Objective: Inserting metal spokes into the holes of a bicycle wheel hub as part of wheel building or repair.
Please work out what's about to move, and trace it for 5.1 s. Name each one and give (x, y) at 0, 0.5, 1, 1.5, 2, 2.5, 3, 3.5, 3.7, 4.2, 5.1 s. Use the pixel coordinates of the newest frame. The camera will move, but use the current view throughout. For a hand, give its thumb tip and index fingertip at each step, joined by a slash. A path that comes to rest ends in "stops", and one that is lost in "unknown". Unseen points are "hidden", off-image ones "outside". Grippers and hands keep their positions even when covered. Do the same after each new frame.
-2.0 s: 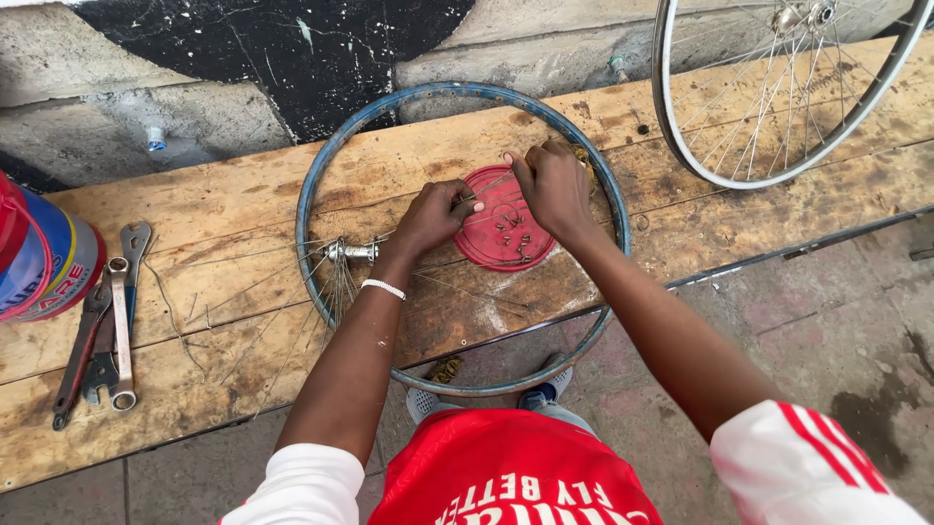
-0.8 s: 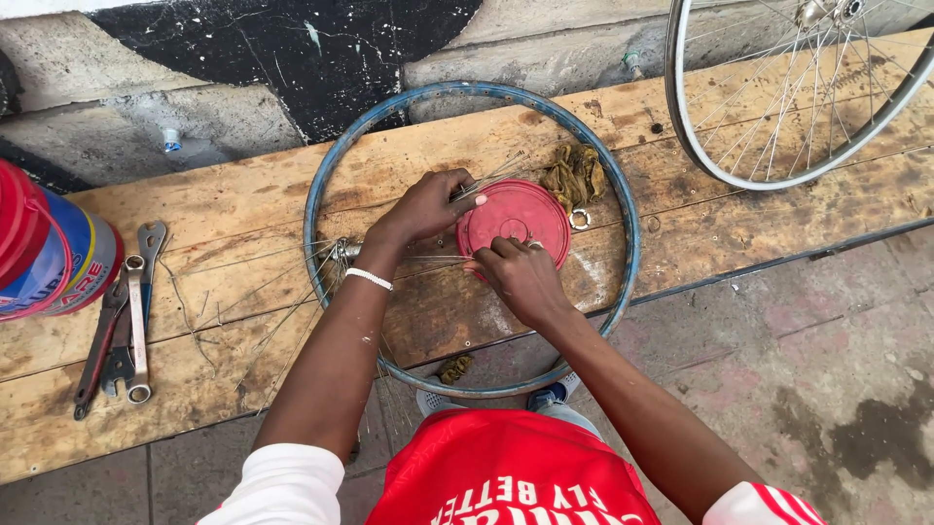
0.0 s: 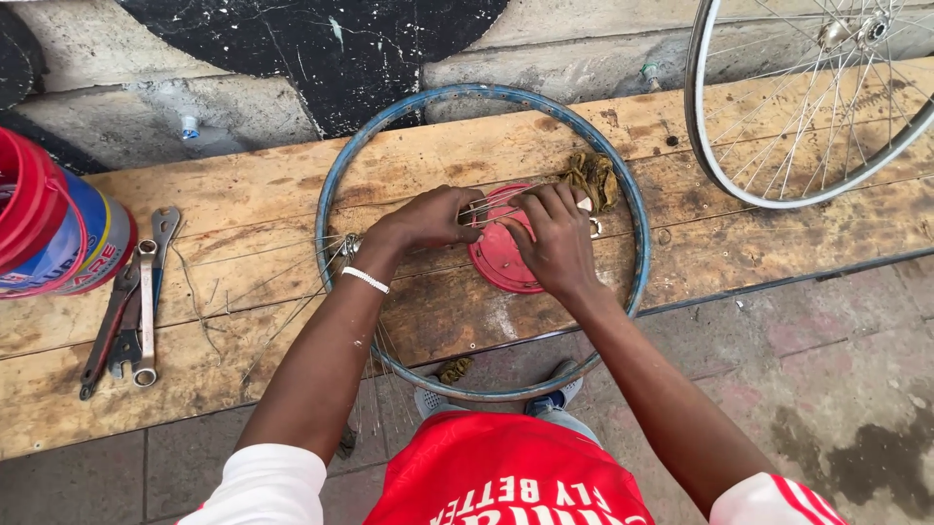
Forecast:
silver wheel hub with metal spokes: (355, 245) (344, 247) (366, 251) (370, 243) (374, 229) (337, 181) (321, 163) (300, 157) (312, 172) (376, 169) (385, 187)
left hand: (479, 243)/(491, 216) (458, 201)/(475, 166) (438, 136)/(451, 140) (415, 90)/(441, 91) (399, 72)/(414, 69) (267, 3)/(264, 88) (44, 19)/(29, 25) (1, 119)/outside (51, 156)/(34, 153) (233, 184)/(242, 180) (457, 242)/(452, 220)
right hand: (502, 220)/(513, 207) (473, 242)/(476, 235) (354, 280)/(357, 258) (349, 274)/(348, 247) (329, 243)/(322, 231) (337, 215)/(323, 213) (350, 240)/(308, 213) (305, 216)/(332, 197) (303, 254)/(324, 207) (409, 198)/(411, 195) (427, 212)/(428, 204)

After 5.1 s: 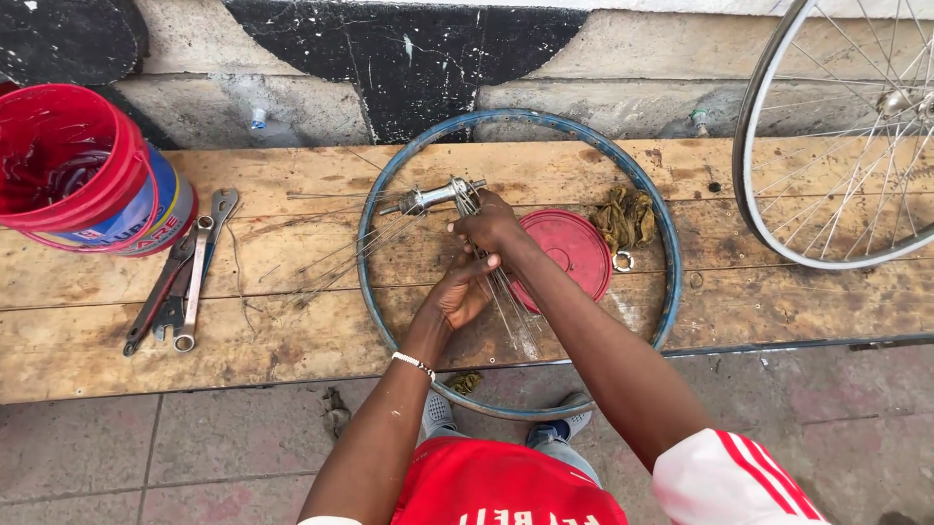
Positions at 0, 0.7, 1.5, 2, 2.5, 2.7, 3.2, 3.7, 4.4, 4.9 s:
silver wheel hub with metal spokes: (436, 195) (451, 210) (450, 200) (430, 209) (418, 229) (413, 217) (413, 227) stops
left hand: (497, 257)/(494, 236) (454, 251)/(513, 186) (430, 197)/(462, 176) (416, 230)/(442, 167) (463, 257)/(459, 240) (452, 238)/(447, 215) (467, 263)/(459, 232) (474, 251)/(455, 225) (475, 249)/(449, 226) (477, 258)/(452, 232)
right hand: (472, 224)/(473, 217) (461, 226)/(468, 213) (461, 253)/(478, 229) (478, 250)/(494, 260) (555, 206)/(534, 222) (594, 258)/(590, 246) (576, 288)/(573, 282) (596, 260)/(596, 256) (575, 251)/(571, 243) (574, 246)/(570, 238)

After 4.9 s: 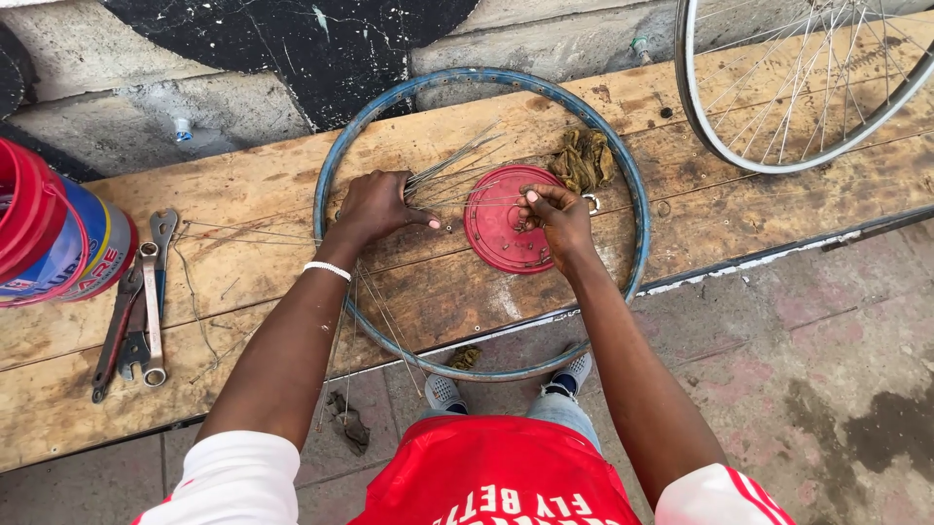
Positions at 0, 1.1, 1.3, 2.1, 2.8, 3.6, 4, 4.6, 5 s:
right hand: (531, 196)/(527, 189) (531, 193)/(524, 189) (526, 186)/(520, 194) (526, 163)/(524, 200) (518, 180)/(519, 203) (530, 184)/(529, 201) (529, 164)/(524, 208) (529, 167)/(522, 208) (552, 202)/(542, 188)

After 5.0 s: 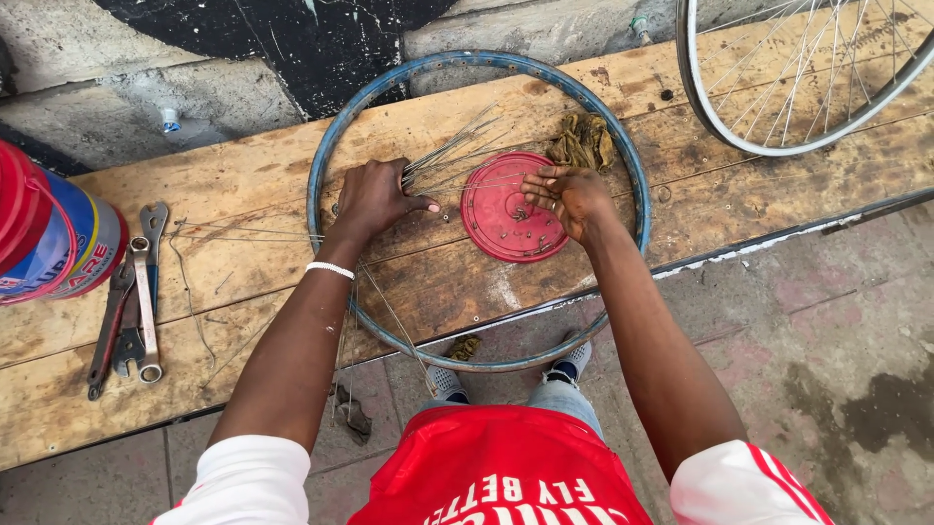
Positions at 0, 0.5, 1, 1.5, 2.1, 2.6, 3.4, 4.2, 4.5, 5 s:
left hand: (433, 208)/(403, 192) (433, 208)/(404, 194) (433, 208)/(405, 193) (434, 207)/(404, 189) (433, 206)/(406, 189) (432, 205)/(406, 187) (432, 184)/(407, 169) (432, 183)/(410, 166) (433, 181)/(409, 165) (422, 178)/(408, 164)
right hand: (550, 190)/(539, 176) (531, 189)/(523, 185) (524, 186)/(519, 183) (526, 182)/(522, 181) (524, 177)/(520, 177) (523, 173)/(518, 173) (519, 144)/(520, 169) (522, 148)/(522, 156) (522, 145)/(522, 158) (518, 123)/(527, 163)

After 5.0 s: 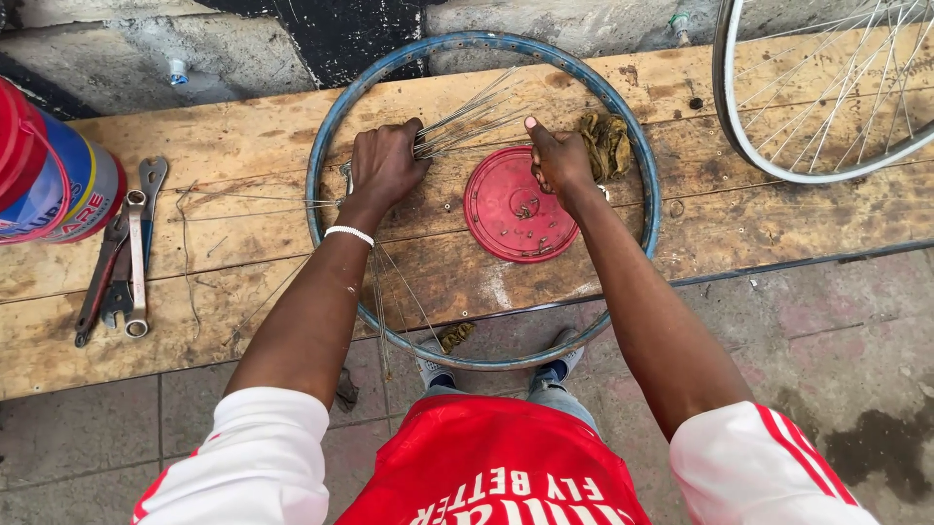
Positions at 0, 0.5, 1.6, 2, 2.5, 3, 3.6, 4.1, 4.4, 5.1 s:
right hand: (530, 119)/(534, 162) (533, 128)/(531, 148) (539, 121)/(536, 163) (543, 113)/(533, 166) (535, 116)/(529, 150) (531, 132)/(529, 145) (533, 109)/(531, 141) (535, 113)/(532, 143) (536, 119)/(535, 147) (581, 136)/(571, 138)

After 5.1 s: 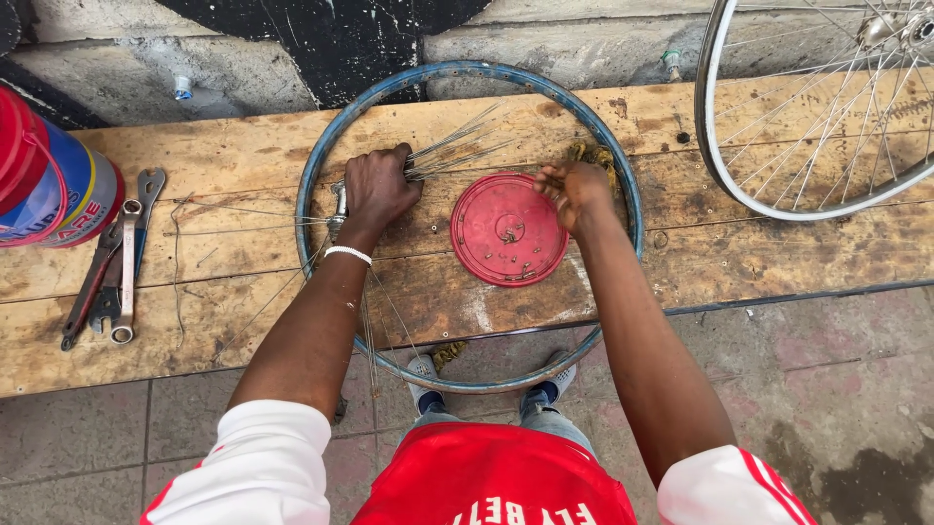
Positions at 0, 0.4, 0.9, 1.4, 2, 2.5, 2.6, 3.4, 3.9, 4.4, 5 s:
right hand: (562, 165)/(553, 166) (555, 166)/(546, 152) (537, 181)/(525, 176) (541, 164)/(534, 167) (520, 173)/(520, 173) (516, 175)/(516, 176) (517, 176)/(517, 177) (515, 178)/(515, 184) (517, 170)/(512, 199) (515, 175)/(514, 203) (510, 178)/(512, 190)

